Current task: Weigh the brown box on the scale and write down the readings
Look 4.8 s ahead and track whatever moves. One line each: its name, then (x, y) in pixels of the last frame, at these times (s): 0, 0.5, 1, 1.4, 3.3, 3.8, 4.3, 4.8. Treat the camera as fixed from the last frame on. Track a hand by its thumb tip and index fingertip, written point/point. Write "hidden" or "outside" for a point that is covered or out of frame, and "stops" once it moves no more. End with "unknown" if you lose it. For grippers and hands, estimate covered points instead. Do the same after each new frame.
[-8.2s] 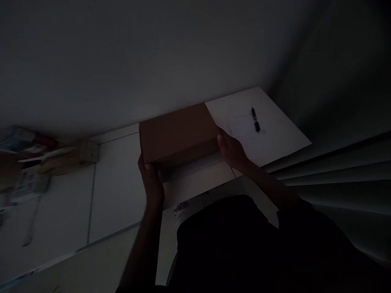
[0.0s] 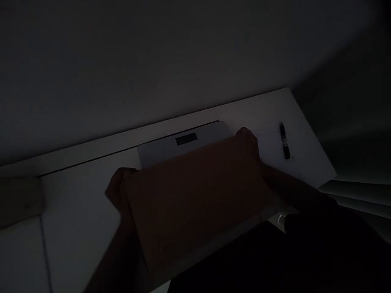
brown cardboard box: (199, 205) (199, 205) (201, 182) (195, 165) (86, 197) stops
black pen: (285, 141) (285, 141) (285, 141) (285, 141) (285, 141) (285, 141) (285, 133) (315, 126)
right hand: (239, 130)/(239, 141) (247, 119)/(247, 132) (284, 185)/(244, 155) (268, 201)/(243, 156) outside/(93, 257) (271, 163)/(266, 160) (284, 141)/(279, 132) (308, 112)/(299, 120)

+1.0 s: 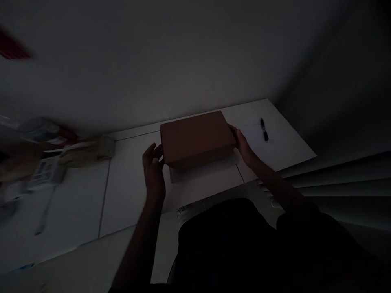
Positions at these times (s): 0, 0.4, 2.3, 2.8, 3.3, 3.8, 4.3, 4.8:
brown cardboard box: (197, 141) (196, 138) (124, 172) stops
black pen: (264, 129) (264, 129) (264, 129) (264, 129) (264, 124) (283, 116) stops
left hand: (155, 156)/(153, 145) (169, 161)/(164, 143) unknown
right hand: (238, 127)/(223, 123) (231, 139)/(224, 126) (140, 180)/(139, 159) (245, 133)/(245, 136) (263, 129)/(260, 124) (273, 105)/(271, 113) (263, 115)/(268, 121) (264, 115)/(268, 122)

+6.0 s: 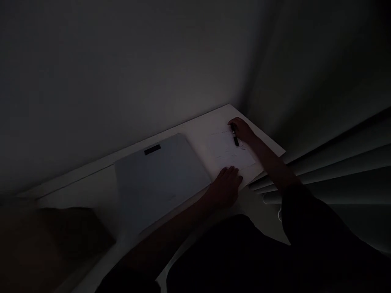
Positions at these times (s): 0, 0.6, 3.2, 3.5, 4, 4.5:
brown cardboard box: (52, 248) (52, 248) (156, 163) (158, 164) (157, 164) (161, 167)
black pen: (235, 136) (221, 146) stops
left hand: (234, 189)/(240, 178) (221, 205)/(228, 191) (82, 227)/(93, 193) (91, 223)/(98, 193) (95, 224)/(100, 196) (94, 223)/(99, 199)
right hand: (233, 128)/(227, 127) (236, 122)/(230, 121) (187, 168)/(181, 156) (190, 166)/(184, 155) (189, 166)/(183, 159) (192, 164)/(186, 155)

